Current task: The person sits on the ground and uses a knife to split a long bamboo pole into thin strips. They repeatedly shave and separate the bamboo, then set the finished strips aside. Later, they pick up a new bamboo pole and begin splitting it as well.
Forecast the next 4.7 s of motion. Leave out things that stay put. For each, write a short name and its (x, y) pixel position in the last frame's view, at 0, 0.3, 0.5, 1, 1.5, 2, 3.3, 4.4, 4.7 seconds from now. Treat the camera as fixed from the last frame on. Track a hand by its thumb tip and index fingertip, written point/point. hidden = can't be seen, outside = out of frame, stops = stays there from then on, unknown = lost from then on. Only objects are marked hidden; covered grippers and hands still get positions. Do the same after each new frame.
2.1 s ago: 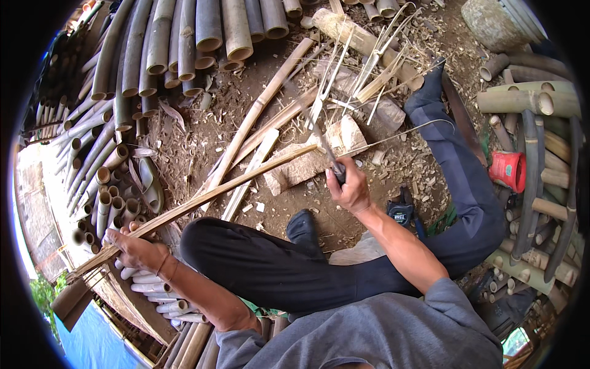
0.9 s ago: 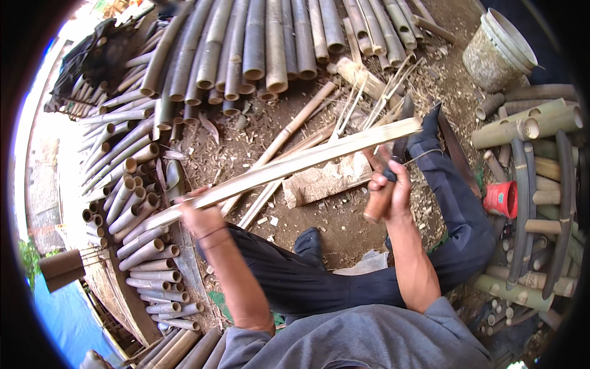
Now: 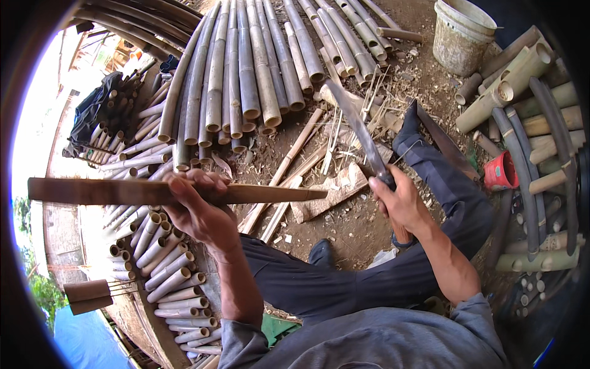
long machete knife: (372, 155) (352, 193) (320, 220) (278, 209) (324, 187) (337, 182) (316, 207) (336, 222) (304, 215)
pale flat bamboo slat: (212, 193) (243, 199) (264, 209) (288, 191) (282, 187) (264, 182) (282, 188) (275, 213) (300, 222)
left hand: (180, 184)/(190, 175) (175, 218)/(184, 189) (160, 258)/(178, 217) (193, 222)/(210, 205) (193, 200)/(205, 192) (171, 215)/(187, 183) (192, 236)/(214, 191) (182, 287)/(191, 259) (221, 327)/(235, 278)
right hand: (369, 180)/(371, 175) (360, 219)/(365, 202) (331, 238)/(339, 230) (320, 218)/(327, 214) (331, 199)/(338, 199) (346, 195)/(353, 195) (322, 205)/(330, 205) (337, 231)/(345, 224) (333, 250)/(339, 238)

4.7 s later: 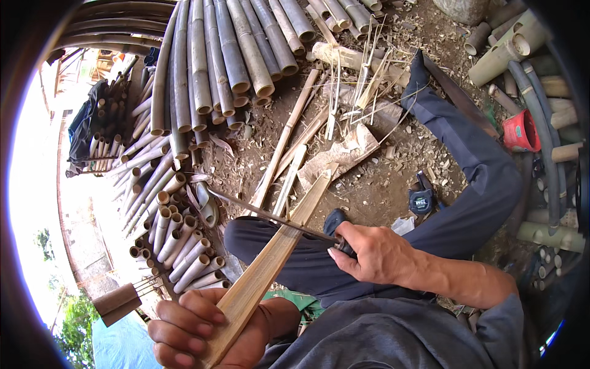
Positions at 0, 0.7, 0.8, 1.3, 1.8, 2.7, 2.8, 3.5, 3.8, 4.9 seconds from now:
long machete knife: (290, 224) (310, 227) (241, 259) (311, 178) (270, 192) (310, 181) (321, 153) (325, 144) (329, 148) (348, 139)
pale flat bamboo slat: (263, 268) (263, 231) (267, 228) (259, 206) (264, 183) (283, 165) (282, 163) (284, 156) (283, 153) (275, 148)
left hand: outside/(181, 358) (160, 326)/(176, 314) (163, 318)/(187, 315) (145, 284)/(168, 277) (143, 251)/(172, 245) (159, 205)/(187, 210) (151, 200)/(179, 203) (153, 191)/(184, 193) (158, 175)/(188, 179) (179, 182)/(195, 188)
right hand: (328, 266)/(337, 248) (314, 245)/(329, 233) (309, 255)/(321, 240) (327, 198)/(342, 195) (307, 205)/(320, 197) (318, 184)/(330, 176) (339, 163)/(353, 163) (336, 162)/(348, 170) (330, 159)/(342, 157) (356, 152)/(366, 154)

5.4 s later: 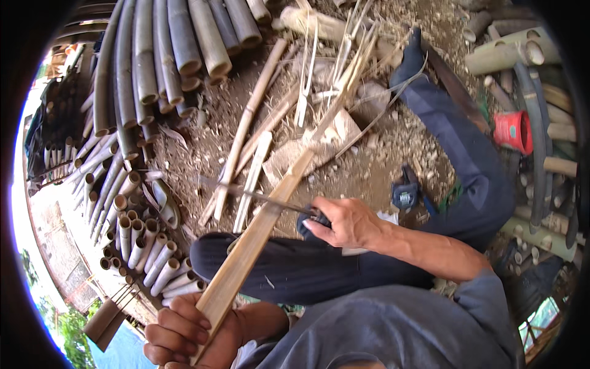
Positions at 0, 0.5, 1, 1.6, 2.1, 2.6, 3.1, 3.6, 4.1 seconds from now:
long machete knife: (277, 202) (303, 157) (285, 179) (299, 184) (292, 138) (292, 145) (308, 149) (312, 162) (309, 153)
pale flat bamboo slat: (247, 251) (251, 238) (251, 239) (256, 240) (251, 233) (247, 236) (249, 238) (220, 251) (211, 229)
left hand: outside/(186, 358) (153, 347)/(174, 337) (154, 351)/(178, 340) (164, 350)/(186, 340) (147, 333)/(167, 326) (140, 337)/(159, 329) (152, 333)/(168, 328) (125, 321)/(136, 298) (123, 273)/(138, 275)
right hand: (309, 227)/(320, 214) (319, 176)/(332, 174) (310, 197)/(318, 188) (319, 191)/(330, 186) (313, 170)/(322, 166) (312, 172)/(322, 165) (323, 167)/(333, 169) (326, 181)/(338, 181) (310, 169)/(319, 167)

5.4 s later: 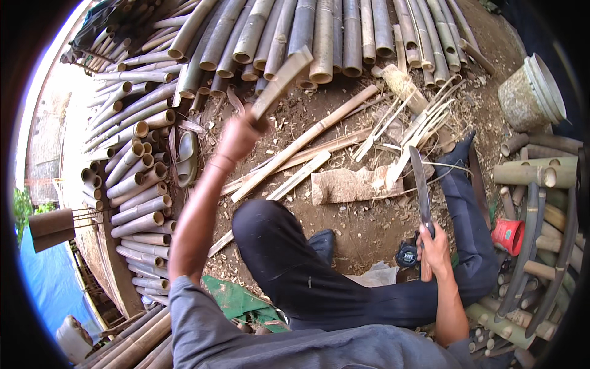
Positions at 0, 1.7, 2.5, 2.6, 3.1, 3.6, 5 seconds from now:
long machete knife: (423, 198) (417, 178) (394, 148) (389, 173) (390, 172) (384, 173) (387, 186)
pale flat bamboo slat: (272, 94) (279, 172) stops
tan bamboo slat: (302, 140) (207, 112) (249, 159) (250, 158) (253, 179) (257, 189) (255, 205)
left hand: (259, 125)/(258, 121) (233, 116)/(244, 112) (302, 128)/(292, 132) (303, 128)/(292, 131) (324, 162)/(322, 151) (322, 172)/(322, 166) (296, 206)/(278, 206)
right hand: (421, 227)/(420, 232) (412, 210)/(415, 213) (393, 177)/(397, 175) (386, 184)/(390, 185) (391, 196)/(396, 199) (388, 193)/(393, 197) (391, 208)/(397, 210)

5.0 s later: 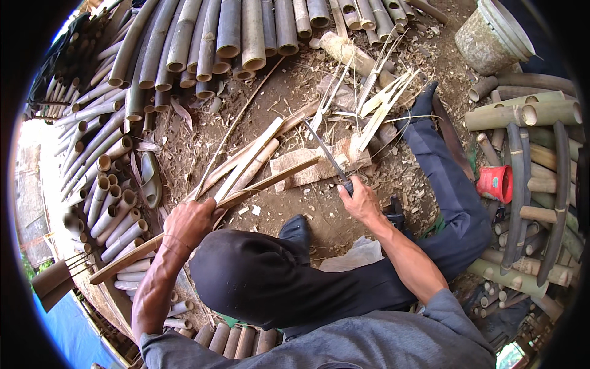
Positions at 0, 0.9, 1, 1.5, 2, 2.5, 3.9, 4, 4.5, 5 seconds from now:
long machete knife: (332, 161) (337, 133) (340, 134) (361, 153) (350, 182) (356, 168) (337, 165) (337, 151) (352, 147) (346, 161)
tan bamboo slat: (210, 211) (217, 213) (216, 215) (228, 208) (261, 184) stops
tan bamboo slat: (249, 150) (249, 150) (249, 150) (249, 150) (215, 176) (180, 171) (226, 201) (224, 203) (221, 129) (201, 159)
left hand: (222, 210)/(206, 213) (231, 216)/(221, 208) (232, 216)/(221, 209) (209, 221)/(207, 216) (203, 189)/(198, 181) (168, 199)/(160, 197) (211, 215)/(201, 225) (210, 213)/(197, 230) (185, 187)/(189, 201) (217, 144)/(216, 142)
right hand: (342, 185)/(351, 186) (339, 177)/(348, 170) (340, 178)/(349, 170) (343, 192)/(347, 193) (318, 223)/(323, 224) (343, 205)/(351, 209) (341, 183)/(350, 182) (339, 174)/(347, 171) (349, 174)/(354, 178) (349, 181)/(356, 184)

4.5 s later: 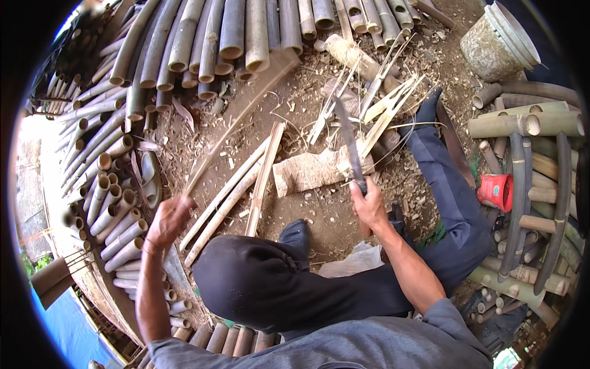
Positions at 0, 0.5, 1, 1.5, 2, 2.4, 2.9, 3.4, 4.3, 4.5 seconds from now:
long machete knife: (353, 157) (346, 170) (338, 141) (343, 169) (339, 171) (341, 201) (339, 214) stops
pale flat bamboo slat: (226, 192) (226, 192) (226, 192) (226, 192) (226, 192) (226, 192) (226, 192) (189, 160) (157, 186) (152, 191)
tan bamboo slat: (261, 189) (261, 189) (261, 189) (261, 189) (261, 189) (261, 189) (261, 189) (231, 195) (207, 223) (199, 228)
tan bamboo slat: (221, 143) (193, 182) (208, 187) (211, 197) (188, 205) (243, 182) (244, 193) (237, 197) (201, 216) (191, 223)
light bamboo slat: (221, 215) (221, 215) (221, 215) (221, 215) (221, 215) (221, 215) (221, 215) (178, 166) (155, 191) (154, 197)
bunch of thin bamboo shavings: (387, 115) (387, 115) (387, 115) (387, 115) (387, 115) (387, 115) (387, 115) (359, 73) (228, 115) (240, 124)
left hand: (185, 202)/(189, 215) (218, 161)/(216, 159) (239, 162)/(237, 168) (249, 186)/(239, 175) (223, 194)/(214, 181) (223, 222)/(205, 207) (219, 218)/(196, 195) (206, 218)/(199, 203) (189, 249)/(181, 241) (196, 258)/(189, 255)
right hand: (350, 188)/(355, 192) (350, 195)/(356, 197) (342, 175)/(350, 169) (346, 188)/(353, 190) (343, 193)/(351, 192) (346, 235)/(350, 222) (358, 120)/(394, 125) (323, 82)/(344, 75) (213, 106)/(208, 100) (227, 111)/(217, 100)

